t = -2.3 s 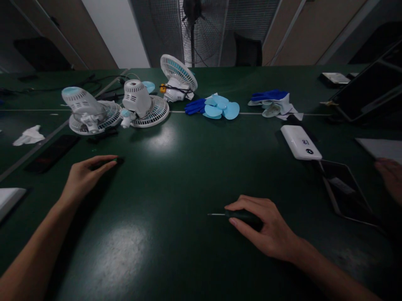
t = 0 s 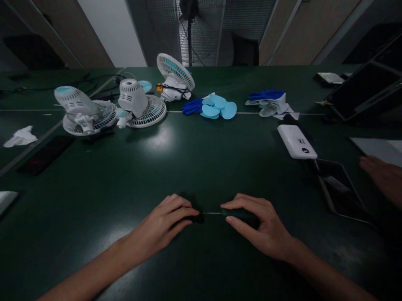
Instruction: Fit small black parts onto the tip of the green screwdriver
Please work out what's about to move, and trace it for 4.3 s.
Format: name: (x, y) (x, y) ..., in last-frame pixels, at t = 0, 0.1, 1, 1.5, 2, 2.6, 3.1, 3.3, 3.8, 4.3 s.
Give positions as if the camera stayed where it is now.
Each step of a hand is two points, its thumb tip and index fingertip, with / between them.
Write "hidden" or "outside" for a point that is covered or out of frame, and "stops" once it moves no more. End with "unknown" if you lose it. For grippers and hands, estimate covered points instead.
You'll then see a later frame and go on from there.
small black plastic casing: (195, 217) (181, 208) (97, 159) (97, 159) (97, 159) (97, 159) (96, 159) (96, 160) (95, 159) (99, 158)
tiny green circuit board: hidden hidden hidden (88, 152) hidden hidden hidden (97, 157) (94, 157) hidden
left hand: (189, 223)/(200, 214) (171, 209)/(183, 201) (92, 171)/(88, 164) (85, 160)/(80, 156) (96, 156)/(93, 149) (96, 160)/(93, 154) unknown

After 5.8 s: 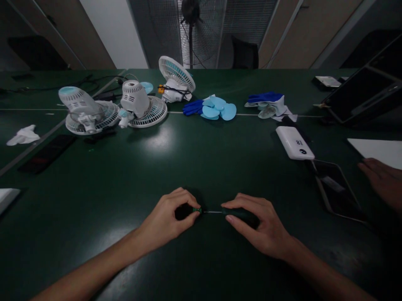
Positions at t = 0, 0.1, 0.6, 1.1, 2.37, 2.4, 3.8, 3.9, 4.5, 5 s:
small black plastic casing: (187, 212) (188, 212) (189, 213) (189, 214) (101, 156) (101, 157) (99, 154) (99, 154) (101, 155) (102, 156)
left hand: (198, 215)/(200, 212) (198, 215)/(201, 213) (198, 216)/(202, 212) (198, 217)/(203, 211) (98, 163)/(97, 154) (98, 163)/(97, 153) (104, 157)/(101, 151) (105, 157)/(101, 152) (104, 155)/(97, 152) (103, 157)/(96, 154)
right hand: (231, 217)/(223, 209) (231, 216)/(223, 210) (225, 217)/(217, 209) (226, 216)/(218, 208) (227, 212)/(219, 201) stops

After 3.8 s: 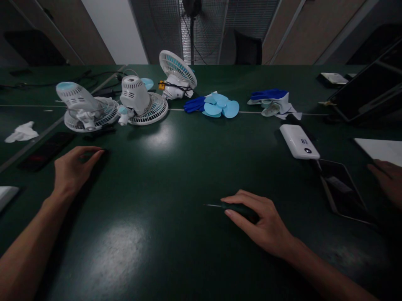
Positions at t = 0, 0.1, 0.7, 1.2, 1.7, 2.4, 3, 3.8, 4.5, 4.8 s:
small black plastic casing: (99, 152) (98, 152) (101, 153) (102, 154) (101, 154) (157, 176) (192, 212) (200, 214) (101, 154) (101, 155)
tiny green circuit board: hidden hidden hidden hidden hidden (163, 176) (199, 210) hidden hidden hidden
left hand: (104, 155)/(100, 149) (104, 155)/(100, 150) (103, 153)/(96, 149) (102, 155)/(95, 152) (103, 154)/(96, 153) (163, 181)/(162, 175) (197, 216)/(205, 207) (193, 219)/(206, 211) (101, 161)/(96, 146) (93, 163)/(87, 159)

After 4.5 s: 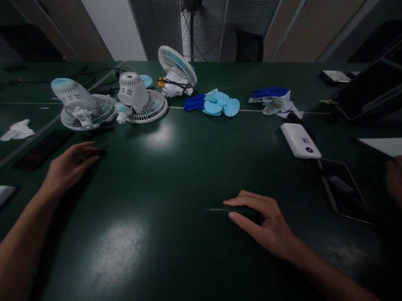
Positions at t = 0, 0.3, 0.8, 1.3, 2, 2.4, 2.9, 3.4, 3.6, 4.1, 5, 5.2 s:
small black plastic casing: (99, 153) (99, 154) (99, 154) (99, 154) (99, 154) (99, 153) (99, 152) (100, 153) (109, 155) (192, 216) stops
left hand: (99, 160)/(93, 145) (90, 162)/(85, 158) (85, 153)/(80, 147) (92, 152)/(89, 145) (99, 155)/(96, 148) (99, 156)/(96, 150) (101, 153)/(96, 149) (102, 152)/(97, 150) (114, 156)/(110, 154) (204, 221)/(205, 218) (200, 221)/(205, 215) (200, 221)/(205, 214)

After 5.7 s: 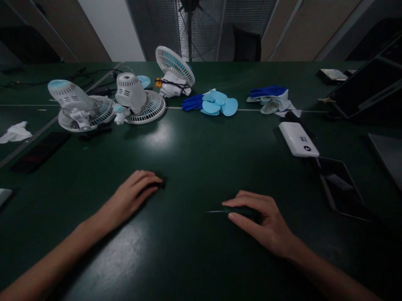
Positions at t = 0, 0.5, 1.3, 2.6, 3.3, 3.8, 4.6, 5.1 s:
small black plastic casing: (158, 184) (108, 161) (108, 159) (105, 159) (104, 159) (104, 159) (105, 159) (123, 163)
left hand: (154, 191)/(161, 184) (108, 170)/(107, 157) (109, 172)/(106, 166) (104, 162)/(106, 155) (93, 158)/(92, 148) (104, 160)/(100, 154) (106, 162)/(101, 155) (124, 167)/(122, 160)

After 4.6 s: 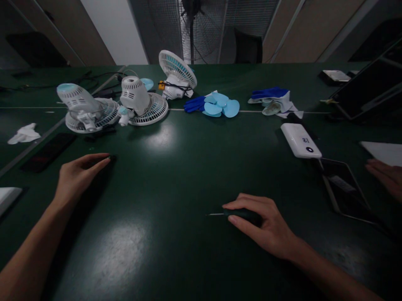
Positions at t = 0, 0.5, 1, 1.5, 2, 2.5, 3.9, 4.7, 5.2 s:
small black plastic casing: (110, 159) (127, 163) (188, 214) (188, 215) (190, 215) (189, 216) (111, 160) stops
left hand: (111, 162)/(106, 156) (128, 167)/(126, 161) (198, 217)/(202, 212) (196, 217)/(202, 212) (196, 218)/(202, 212) (196, 218)/(202, 212) (110, 169)/(106, 155) (104, 165)/(100, 160) (114, 161)/(109, 156)

